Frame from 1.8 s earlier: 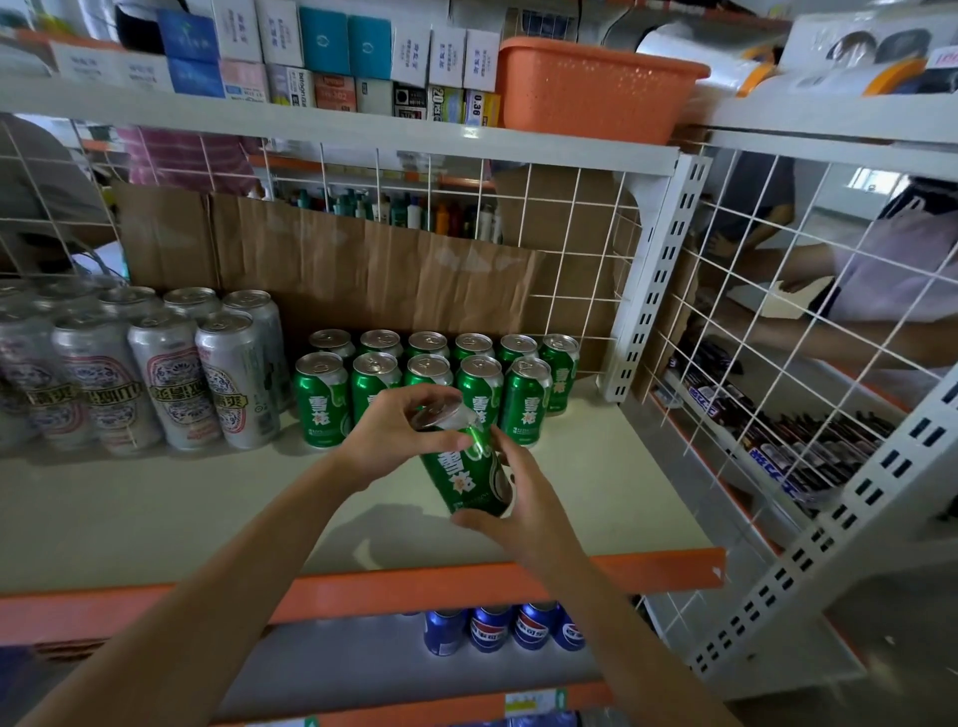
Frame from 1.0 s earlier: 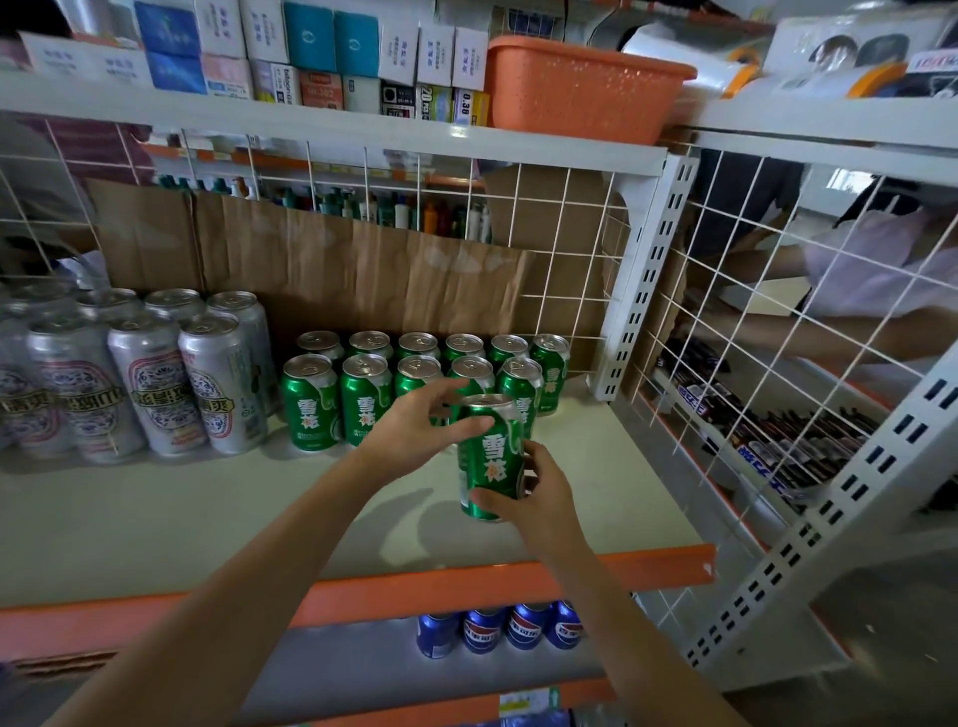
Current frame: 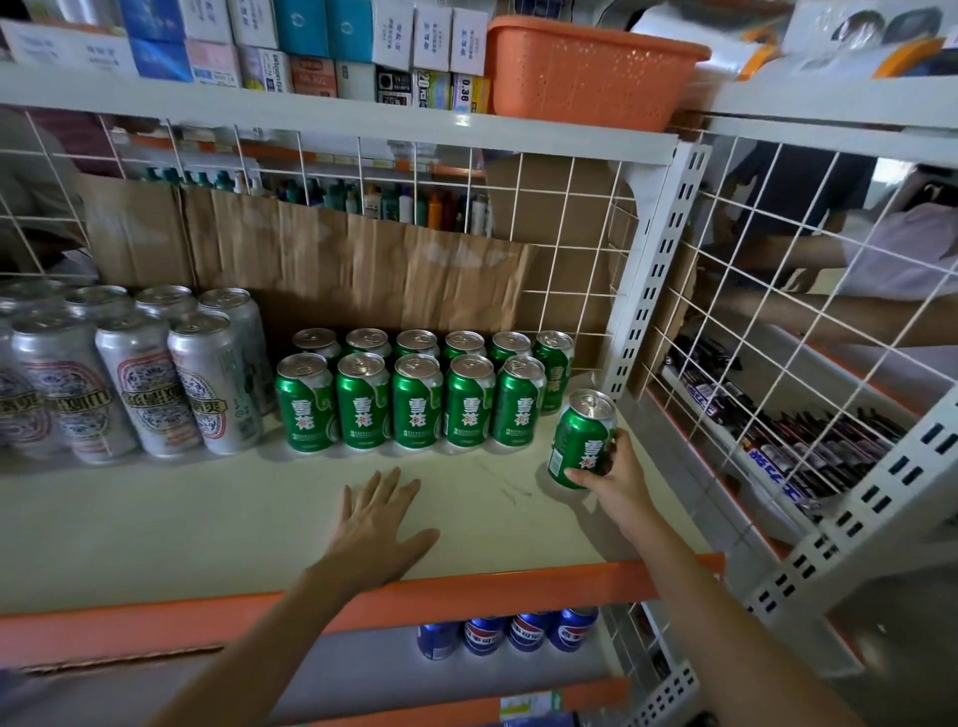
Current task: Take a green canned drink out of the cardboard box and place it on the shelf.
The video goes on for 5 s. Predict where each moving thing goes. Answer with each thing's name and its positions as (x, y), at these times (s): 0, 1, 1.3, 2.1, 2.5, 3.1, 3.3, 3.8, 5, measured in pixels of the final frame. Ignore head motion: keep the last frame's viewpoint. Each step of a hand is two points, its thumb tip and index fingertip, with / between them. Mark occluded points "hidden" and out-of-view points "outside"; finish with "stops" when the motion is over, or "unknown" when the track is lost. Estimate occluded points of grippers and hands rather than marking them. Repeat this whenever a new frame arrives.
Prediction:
green beer can: (581, 441) (565, 396) stops
left hand: (435, 530)/(418, 471) (433, 527)/(417, 470) (432, 527)/(417, 472) (414, 523)/(399, 466) (380, 543)/(361, 483) outside/(324, 639) outside outside outside
right hand: (563, 477)/(592, 433) (547, 431)/(569, 394) (552, 430)/(572, 394) (530, 481)/(557, 454) (494, 519)/(518, 471) (500, 668)/(508, 580) outside/(440, 634) outside outside

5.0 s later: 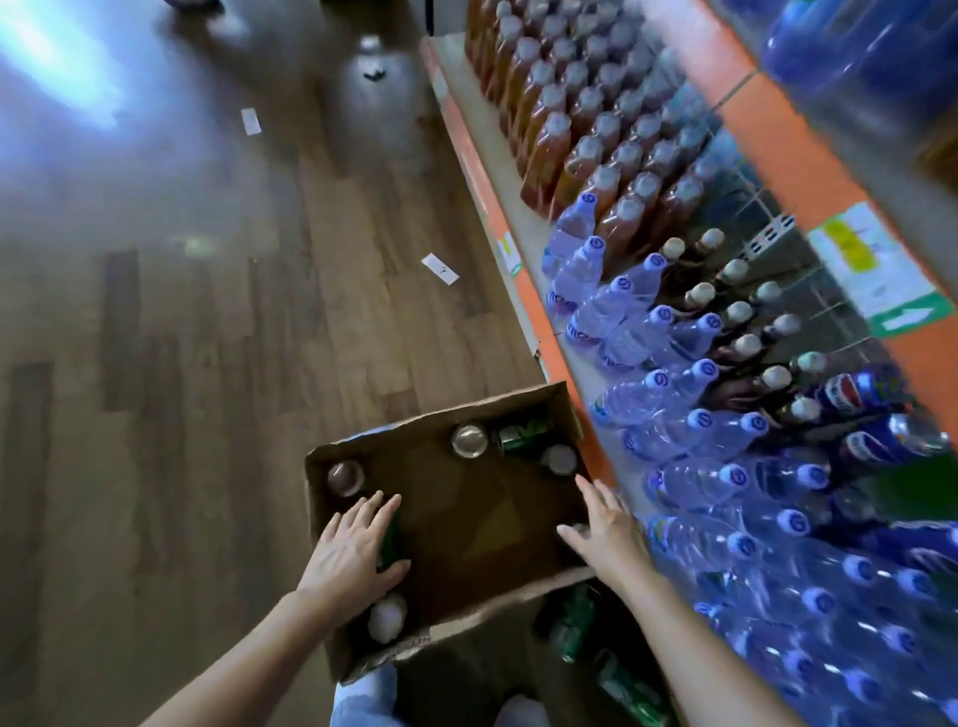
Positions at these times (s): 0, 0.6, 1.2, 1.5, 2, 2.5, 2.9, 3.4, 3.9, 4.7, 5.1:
green beer can: (470, 442) (470, 442) (477, 456) (475, 463) (465, 466) (813, 357) hidden hidden hidden hidden hidden
green beer can: (558, 460) (558, 460) (548, 461) (543, 461) (553, 472) outside hidden hidden hidden hidden hidden
left hand: (414, 551)/(400, 478) (484, 467)/(495, 417) (471, 459)/(492, 425) (473, 474)/(489, 434) (465, 470)/(488, 428) (678, 408)/(738, 247) unknown
right hand: (559, 521)/(579, 468) (532, 471)/(540, 429) (544, 477)/(541, 436) (539, 478)/(543, 437) (556, 492)/(551, 435) outside/(938, 291) unknown

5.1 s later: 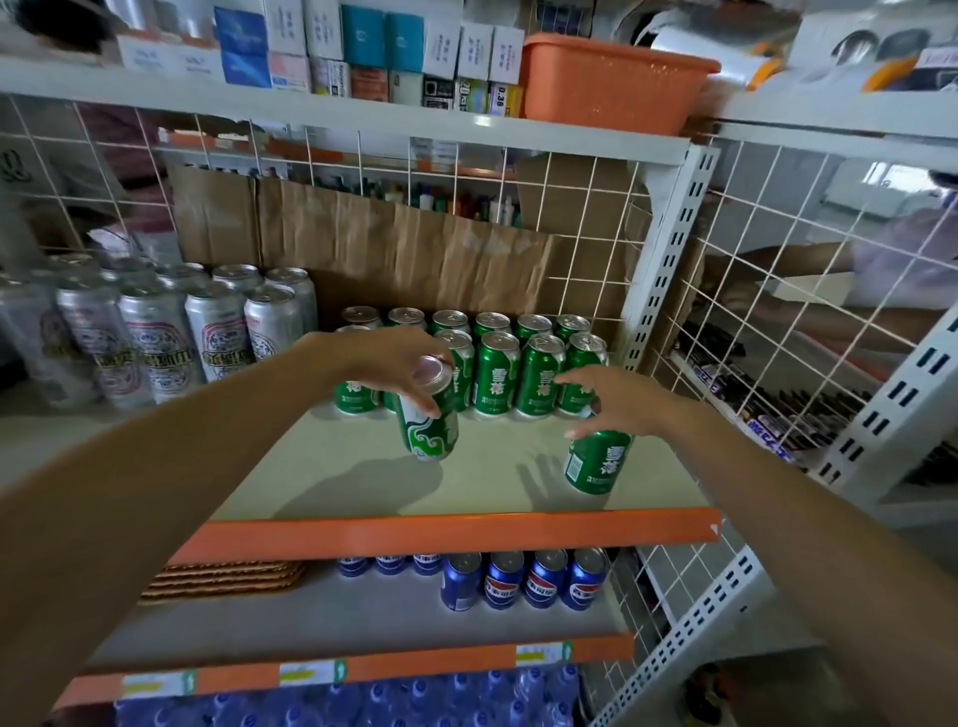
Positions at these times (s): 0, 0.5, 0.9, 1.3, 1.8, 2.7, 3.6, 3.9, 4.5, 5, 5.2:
green beer can: (428, 409) (459, 389) (469, 386) (478, 398) (480, 395) (481, 384) (451, 409) (384, 424) (344, 424) stops
left hand: (442, 413)/(458, 365) (473, 391)/(495, 345) (466, 388)/(493, 334) (472, 407)/(484, 357) (469, 416)/(473, 365) (472, 427)/(459, 369) (460, 442)/(447, 395) (378, 457)/(376, 409) (346, 460)/(342, 401) (344, 423)/(346, 369) (343, 418)/(345, 371)
right hand: (564, 437)/(552, 374) (459, 436)/(459, 378) (456, 424)/(461, 370) (488, 434)/(481, 377) (483, 424)/(485, 351) (490, 381)/(489, 328) (466, 410)/(454, 339) (463, 451)/(465, 396) (455, 482)/(468, 440) stops

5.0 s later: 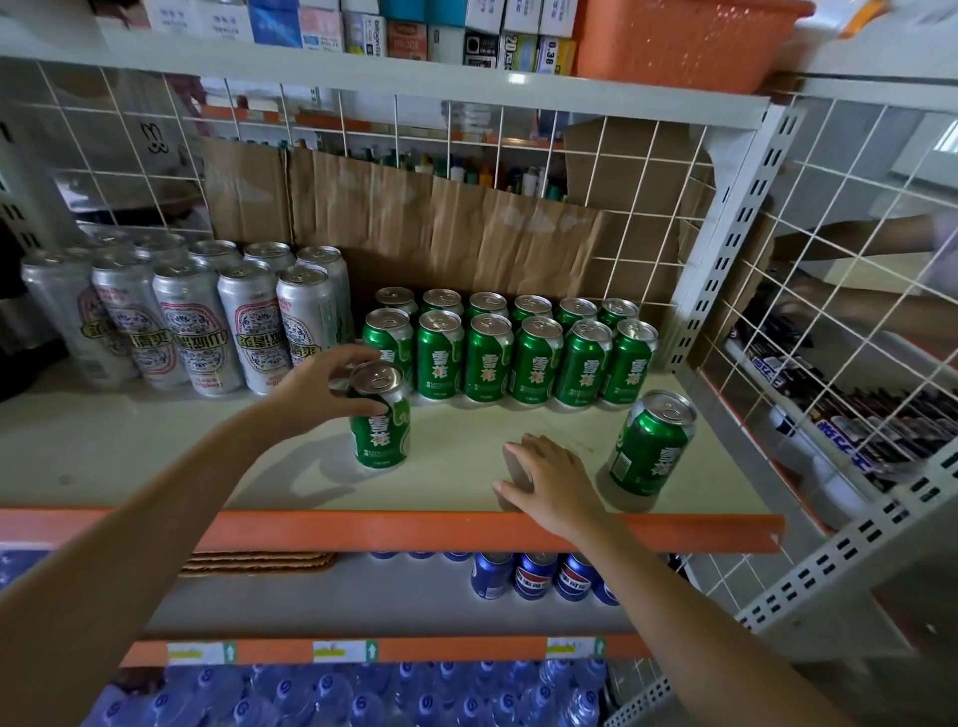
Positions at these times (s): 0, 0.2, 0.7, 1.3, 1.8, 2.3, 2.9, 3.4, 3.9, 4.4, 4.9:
green beer can: (379, 417) (378, 417) (379, 383) (379, 382) (378, 385) (389, 385) stops
green beer can: (651, 444) (651, 444) (651, 444) (651, 444) (651, 444) (651, 444) (651, 444) (653, 445) (621, 442) (525, 442) (524, 435)
left hand: (380, 413)/(381, 356) (378, 408)/(380, 358) (378, 378)/(377, 330) (378, 376)/(377, 327) (376, 376)/(380, 328) (432, 419)/(431, 366) (468, 491)/(462, 446) (470, 491)/(464, 448) (491, 486)/(480, 428) (527, 484)/(512, 414) (537, 471)/(519, 412)
right hand: (494, 477)/(506, 437) (495, 478)/(505, 436) (496, 475)/(505, 435) (495, 477)/(505, 434) (495, 476)/(505, 435) (497, 478)/(506, 440) (537, 413)/(544, 371) (623, 422)/(646, 376) (586, 419)/(607, 393) (492, 410)/(521, 384) (524, 421)/(528, 367)

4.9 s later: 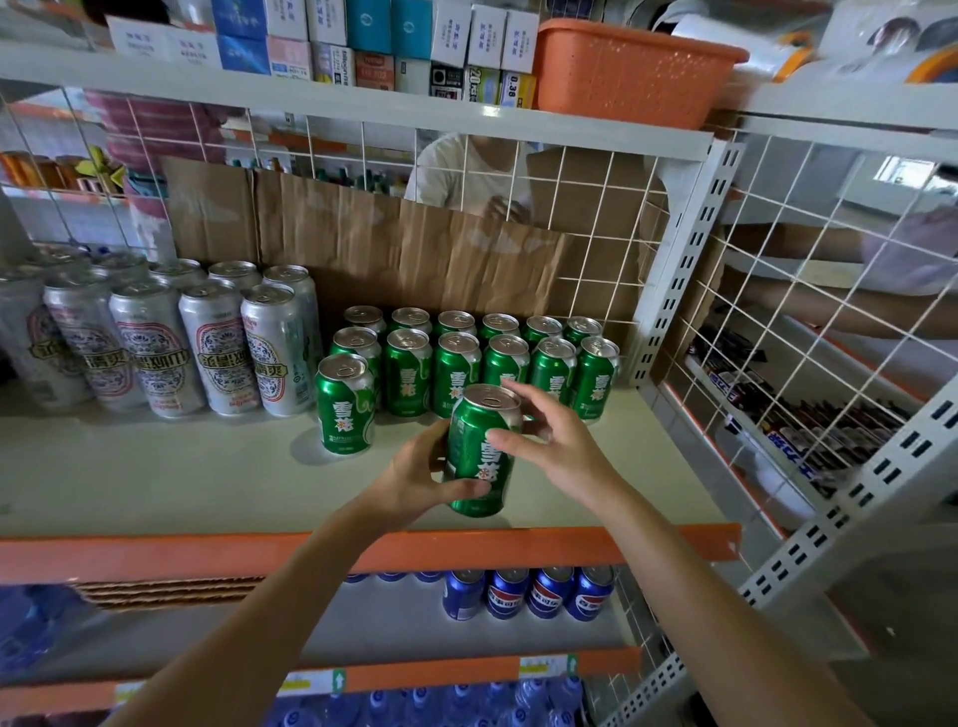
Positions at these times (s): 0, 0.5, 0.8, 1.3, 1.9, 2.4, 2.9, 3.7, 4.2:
green beer can: (482, 451) (496, 449) (491, 450) (433, 431) (411, 440) (411, 440) (406, 424) (402, 409) (416, 389)
left hand: (499, 487)/(484, 429) (502, 477)/(490, 418) (488, 453)/(486, 415) (444, 453)/(418, 387) (407, 469)/(403, 405) (433, 431)/(443, 387) (431, 408)/(440, 371) (429, 393)/(442, 348) (447, 481)/(469, 406)
right hand: (486, 437)/(491, 384) (494, 418)/(501, 399) (482, 416)/(493, 411) (507, 466)/(523, 431) (496, 486)/(512, 455) (501, 490)/(512, 457) (501, 488)/(513, 456) (501, 487)/(515, 451) (505, 481)/(528, 429)

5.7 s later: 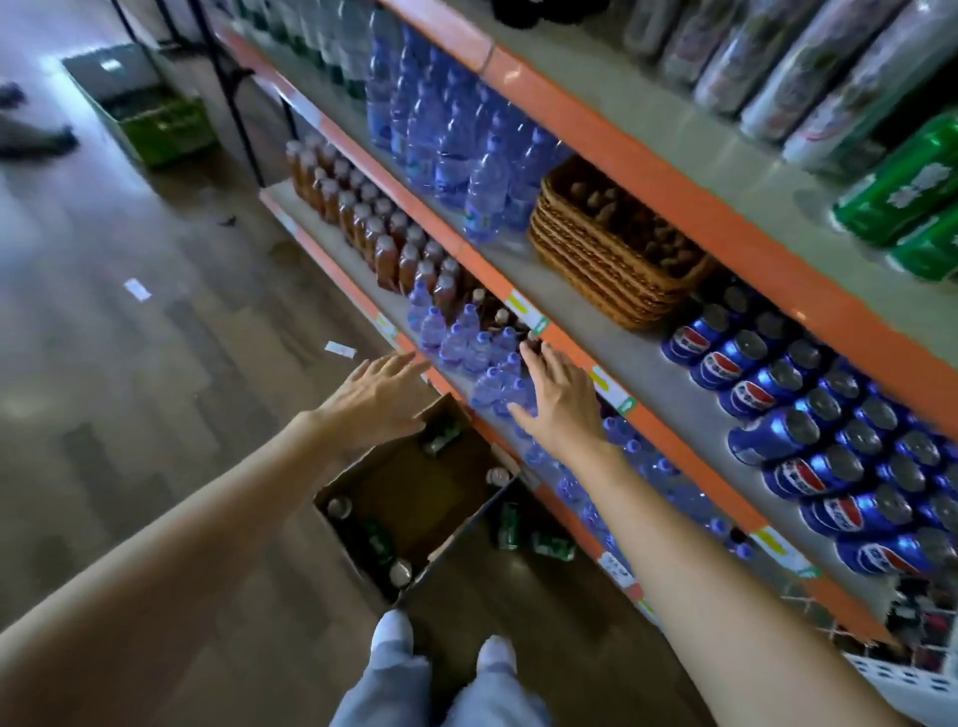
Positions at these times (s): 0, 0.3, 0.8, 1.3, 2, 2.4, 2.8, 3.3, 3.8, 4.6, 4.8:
green beer can: (340, 508) (340, 508) (340, 508) (340, 508) (347, 504) (351, 506) (360, 503) (374, 480) (383, 431) (477, 272) (502, 223)
green beer can: (442, 436) (442, 436) (442, 436) (442, 436) (436, 442) (435, 443) (436, 446) (438, 426) (475, 371) (596, 265) (639, 238)
left hand: (430, 426)/(423, 358) (406, 460)/(394, 405) (411, 509)/(382, 476) (374, 506)/(340, 489) (355, 509)/(334, 486) (360, 514)/(340, 486) (370, 505)/(352, 487) (381, 480)/(368, 461) (391, 423)/(377, 393) (495, 263)/(487, 222) (524, 216)/(528, 176)
right hand: (510, 401)/(526, 340) (481, 410)/(485, 359) (469, 442)/(462, 406) (439, 461)/(433, 435) (439, 456)/(425, 427) (439, 457)/(426, 430) (440, 460)/(428, 432) (442, 443)/(426, 415) (481, 395)/(463, 355) (589, 287)/(576, 233) (626, 256)/(623, 196)

